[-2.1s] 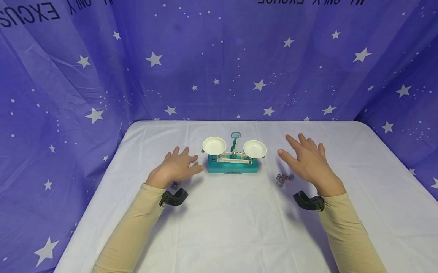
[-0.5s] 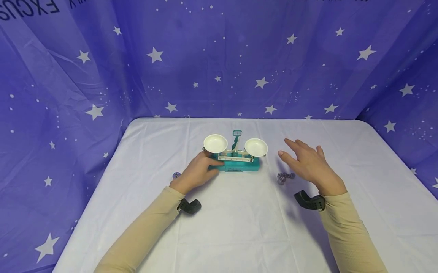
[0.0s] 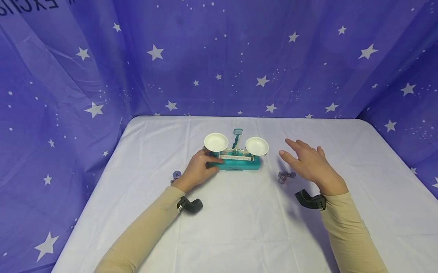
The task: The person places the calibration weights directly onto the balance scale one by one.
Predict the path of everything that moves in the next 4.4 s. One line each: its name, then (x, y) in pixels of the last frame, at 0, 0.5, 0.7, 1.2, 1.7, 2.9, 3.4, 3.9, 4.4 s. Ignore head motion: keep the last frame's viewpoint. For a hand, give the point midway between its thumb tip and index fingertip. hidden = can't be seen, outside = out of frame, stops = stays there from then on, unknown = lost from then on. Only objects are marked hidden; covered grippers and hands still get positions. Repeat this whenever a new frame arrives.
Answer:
right hand: (283, 145) (285, 145) (289, 144) (290, 143) (289, 157) (291, 167) (284, 175) (282, 180) (281, 178)

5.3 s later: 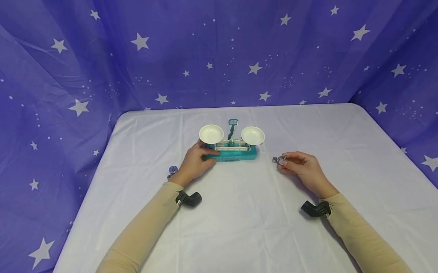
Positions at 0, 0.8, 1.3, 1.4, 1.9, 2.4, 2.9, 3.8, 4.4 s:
large silver calibration weight: (281, 161) (282, 159) (283, 159) (283, 159) (284, 157) (278, 145) (270, 133) (249, 129) (245, 133)
right hand: (281, 161) (283, 161) (283, 160) (282, 160) (282, 158) (276, 146) (269, 133) (249, 130) (245, 135)

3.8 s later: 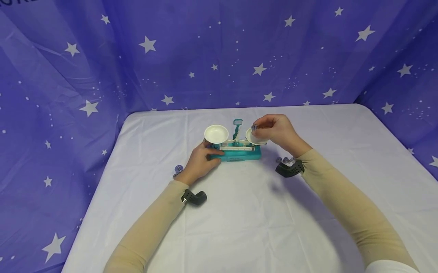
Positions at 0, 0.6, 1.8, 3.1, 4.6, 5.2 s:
right hand: (253, 130) (250, 135) (248, 137) (250, 134) (295, 159) (293, 160)

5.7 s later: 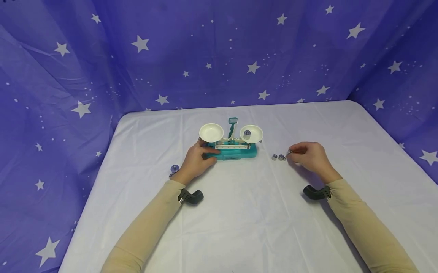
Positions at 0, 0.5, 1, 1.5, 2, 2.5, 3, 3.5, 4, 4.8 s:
small silver calibration weight: (289, 152) (291, 144) (290, 137) (275, 128) (257, 124) (250, 126) (249, 128) (249, 129) (249, 132) (249, 134)
right hand: (290, 154) (292, 144) (290, 137) (274, 129) (256, 123) (250, 126) (248, 128) (248, 129) (248, 130) (256, 123)

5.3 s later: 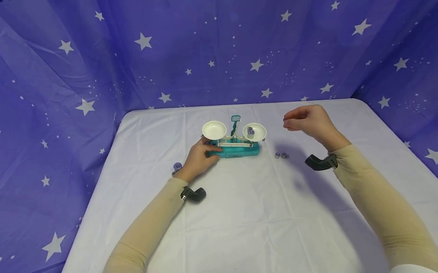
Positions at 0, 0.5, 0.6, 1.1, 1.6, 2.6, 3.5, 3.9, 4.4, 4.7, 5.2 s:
small silver calibration weight: (284, 155) (284, 155) (284, 155) (284, 155) (284, 155) (283, 152) (288, 143) (287, 136) (280, 128) (277, 123) (266, 119)
right hand: (284, 120) (300, 133) (300, 136) (295, 146) (285, 155) (283, 152) (287, 143) (287, 136) (279, 130) (275, 125) (265, 120)

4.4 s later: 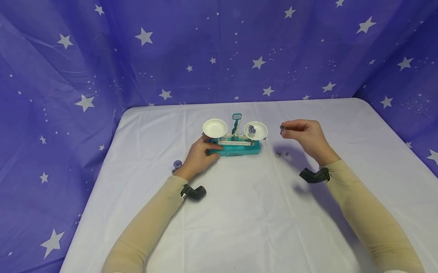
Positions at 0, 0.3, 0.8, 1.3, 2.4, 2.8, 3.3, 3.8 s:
small silver calibration weight: (282, 127) (279, 122) (268, 118) (262, 120) (256, 123) stops
right hand: (281, 129) (277, 124) (266, 119) (261, 120) (255, 124) stops

